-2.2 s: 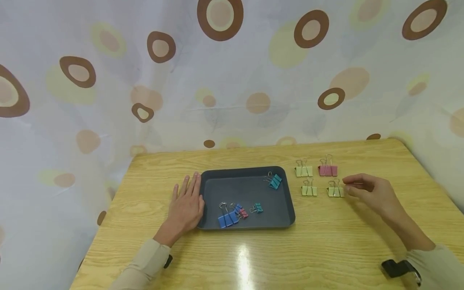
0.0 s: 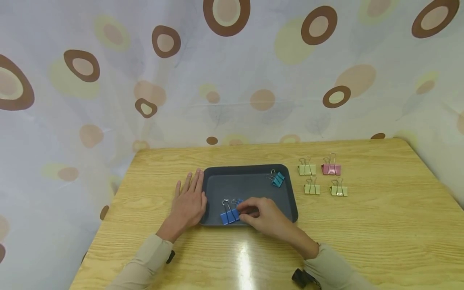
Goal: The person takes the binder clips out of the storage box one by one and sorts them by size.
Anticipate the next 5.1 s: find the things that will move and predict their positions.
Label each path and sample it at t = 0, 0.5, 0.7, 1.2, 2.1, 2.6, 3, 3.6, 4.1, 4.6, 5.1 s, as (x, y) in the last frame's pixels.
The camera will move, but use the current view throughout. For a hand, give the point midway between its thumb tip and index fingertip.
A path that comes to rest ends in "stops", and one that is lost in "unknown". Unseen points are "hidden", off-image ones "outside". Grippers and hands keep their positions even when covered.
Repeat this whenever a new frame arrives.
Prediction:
large blue binder clip: (230, 217) (228, 216) (228, 217) (227, 219) (242, 207) (265, 201) (288, 186) (322, 178) (352, 168) (358, 168) (356, 169)
right hand: (243, 211) (237, 209) (235, 212) (234, 215) (251, 202) (272, 194) (296, 181) (330, 173) (359, 166) stops

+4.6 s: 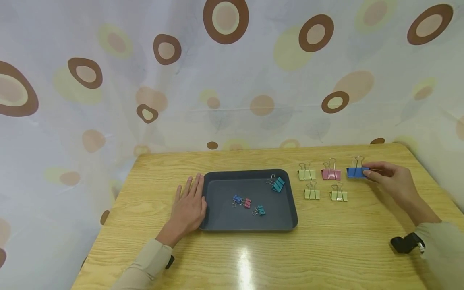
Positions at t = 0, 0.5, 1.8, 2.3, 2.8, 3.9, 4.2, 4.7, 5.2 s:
medium teal binder clip: (278, 184) (278, 184) (278, 184) (278, 184) (278, 184) (276, 185) (276, 183) (286, 178) (308, 183)
right hand: (364, 169) (361, 170) (345, 174) (316, 178) (290, 181) (276, 183) (277, 181) (287, 179) (305, 183)

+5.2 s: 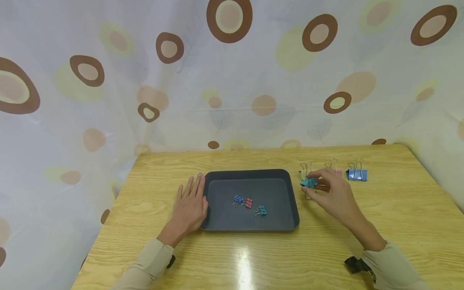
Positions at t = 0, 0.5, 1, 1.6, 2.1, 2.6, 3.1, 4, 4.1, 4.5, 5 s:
medium teal binder clip: (310, 183) (329, 183) (351, 185) (364, 192) (364, 197) stops
right hand: (307, 183) (328, 180) (353, 183) (366, 188) (365, 193) (366, 193) (363, 185) (299, 191) (292, 194) (274, 198) (265, 206)

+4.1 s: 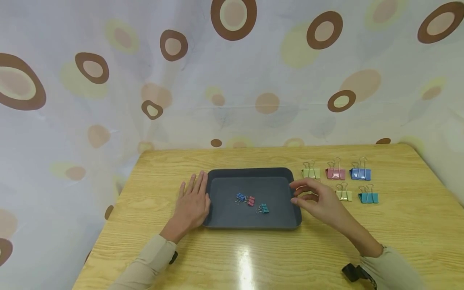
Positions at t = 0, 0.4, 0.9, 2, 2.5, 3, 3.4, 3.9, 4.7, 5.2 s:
small teal binder clip: (265, 209) (265, 209) (265, 209) (268, 200) (278, 197) (293, 196) (306, 200) (317, 210) (319, 214) (320, 214)
right hand: (295, 192) (277, 197) (267, 204) (271, 199) (280, 198) (297, 195) (310, 198) (322, 207) (323, 208) (321, 199)

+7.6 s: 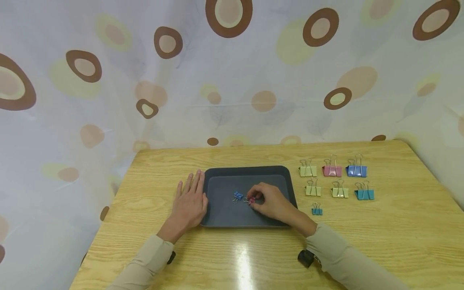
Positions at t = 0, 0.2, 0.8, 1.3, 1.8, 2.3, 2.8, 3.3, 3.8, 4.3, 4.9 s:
small pink binder clip: (252, 201) (254, 200) (269, 192) (286, 194) (306, 197) (329, 205) (340, 211) stops
right hand: (255, 200) (256, 198) (270, 192) (286, 193) (307, 195) (331, 202) (342, 207) (344, 206) (342, 199) (314, 196) (275, 192)

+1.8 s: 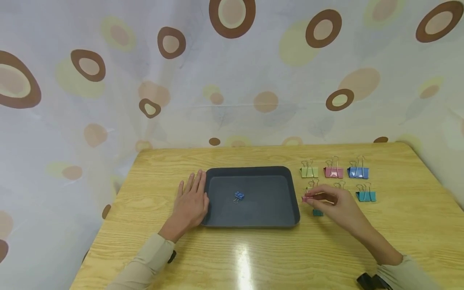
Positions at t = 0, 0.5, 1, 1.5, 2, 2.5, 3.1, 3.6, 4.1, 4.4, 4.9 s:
small pink binder clip: (307, 198) (330, 206) (341, 212) stops
right hand: (308, 196) (332, 203) (343, 209) (346, 207) (344, 200) (315, 197) (276, 192) (255, 195) (243, 193) stops

